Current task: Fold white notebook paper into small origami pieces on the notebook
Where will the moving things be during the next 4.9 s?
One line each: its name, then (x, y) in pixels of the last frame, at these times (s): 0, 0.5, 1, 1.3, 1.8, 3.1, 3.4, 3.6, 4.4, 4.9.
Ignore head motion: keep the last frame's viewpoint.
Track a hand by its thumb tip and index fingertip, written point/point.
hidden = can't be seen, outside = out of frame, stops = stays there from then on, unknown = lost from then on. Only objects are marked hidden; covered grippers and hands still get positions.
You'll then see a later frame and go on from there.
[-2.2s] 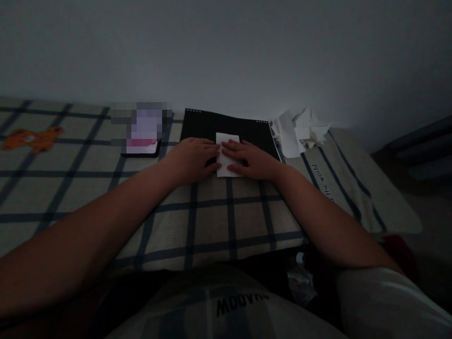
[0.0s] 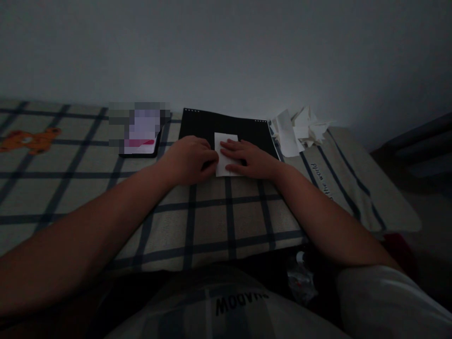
white folded paper: (226, 154) (230, 155) (220, 122) (227, 147) (227, 155) (225, 157) (225, 156) (224, 152) stops
right hand: (226, 170)/(215, 153) (239, 154)/(220, 141) (243, 136)/(238, 137) (242, 141)/(237, 137) (235, 159)/(229, 151) (234, 157)/(234, 158) (234, 156)/(233, 157) (236, 150)/(231, 148) (235, 149)/(230, 151) (235, 145)/(231, 150)

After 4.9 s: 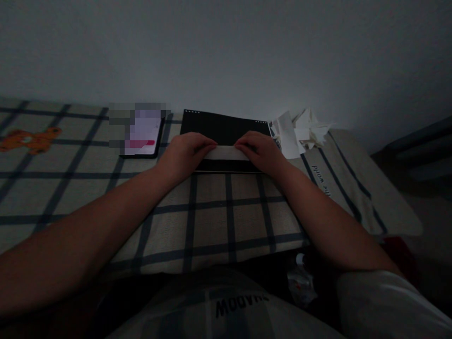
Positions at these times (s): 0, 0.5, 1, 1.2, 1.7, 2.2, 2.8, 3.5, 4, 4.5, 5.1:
left hand: (212, 145)/(217, 147) (212, 151)/(214, 153) (225, 168)/(230, 159) (224, 168)/(227, 155) (224, 169)/(227, 154) (224, 172)/(227, 155) (226, 184)/(225, 156) (227, 183)/(226, 155) (228, 175)/(223, 153) (222, 171)/(209, 146) (214, 154)/(214, 149)
right hand: (236, 147)/(232, 151) (233, 154)/(229, 158) (235, 152)/(231, 155) (235, 150)/(232, 154) (236, 150)/(233, 153) (237, 150)/(233, 151) (232, 165)/(229, 164) (237, 158)/(234, 161) (233, 159)/(229, 162) (233, 160)/(228, 160) (235, 155)/(235, 153)

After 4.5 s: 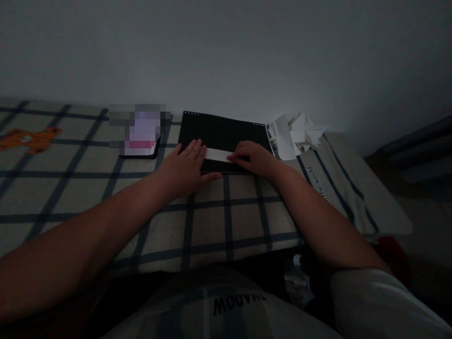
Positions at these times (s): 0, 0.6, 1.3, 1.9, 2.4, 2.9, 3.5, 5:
white folded paper: (221, 155) (223, 158) (221, 154) (216, 140) (220, 140) (219, 148) (221, 148) (222, 153)
left hand: (220, 172)/(208, 147) (213, 155)/(212, 150) (207, 147)/(211, 143) (219, 150)/(217, 137) (205, 143)/(211, 136) (196, 147)/(202, 135) (203, 160)/(218, 161) (208, 149)/(208, 148)
right hand: (231, 161)/(226, 161) (233, 156)/(233, 154) (230, 163)/(224, 147) (226, 158)/(219, 143) (234, 146)/(235, 155) (242, 156)/(245, 161) (243, 155)/(232, 144) (232, 153)/(234, 156)

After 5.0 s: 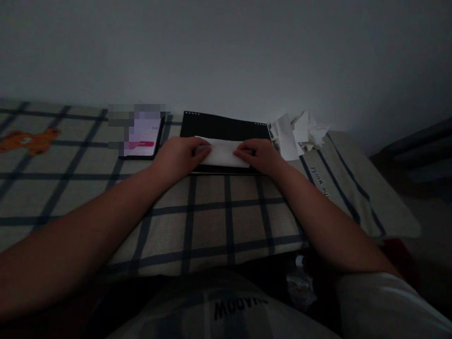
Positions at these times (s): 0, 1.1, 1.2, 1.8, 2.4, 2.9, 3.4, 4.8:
left hand: (209, 150)/(208, 148) (221, 164)/(218, 160) (220, 165)/(218, 161) (219, 166)/(220, 153) (220, 167)/(220, 153) (221, 166)/(221, 153) (221, 167)/(220, 152) (213, 160)/(220, 152)
right hand: (233, 153)/(235, 157) (228, 162)/(232, 165) (228, 165)/(232, 167) (230, 162)/(224, 163) (231, 163)/(224, 160) (233, 160)/(227, 162) (232, 158)/(225, 159) (231, 158)/(218, 153)

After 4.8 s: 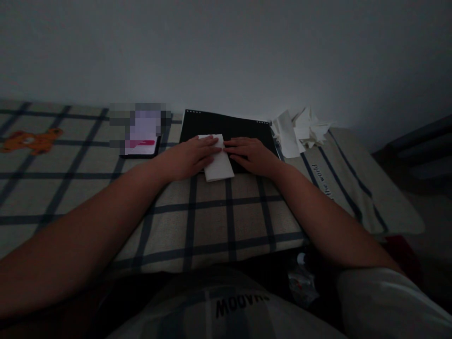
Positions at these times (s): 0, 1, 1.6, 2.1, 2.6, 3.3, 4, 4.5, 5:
left hand: (213, 158)/(220, 150) (212, 159)/(219, 152) (213, 159)/(219, 151) (213, 159)/(219, 152) (212, 156)/(219, 152) (211, 159)/(204, 156) (211, 157)/(203, 149) (204, 150)/(201, 144) (201, 143)/(201, 144)
right hand: (231, 156)/(219, 151) (233, 157)/(220, 153) (233, 156)/(220, 150) (228, 161)/(216, 154) (225, 165)/(216, 152) stops

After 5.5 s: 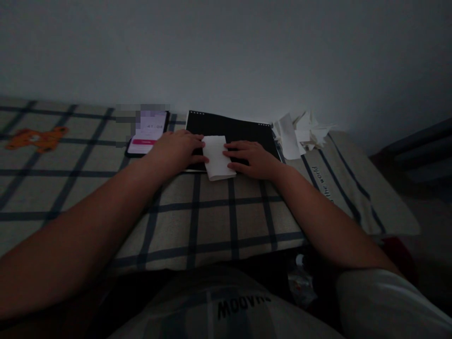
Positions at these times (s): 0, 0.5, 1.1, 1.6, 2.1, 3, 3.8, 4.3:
white folded paper: (218, 157) (223, 148) (223, 147) (223, 147) (224, 149) stops
left hand: (205, 157)/(204, 149) (213, 150)/(217, 146) (214, 154)/(218, 150) (214, 154)/(217, 152) (212, 166)/(216, 148) (215, 158)/(214, 138) (212, 153)/(213, 141) (216, 175)/(215, 139)
right hand: (228, 165)/(220, 155) (235, 154)/(227, 148) (234, 152)/(227, 147) (234, 154)/(227, 147) (235, 154)/(227, 147) (234, 156)/(223, 151) stops

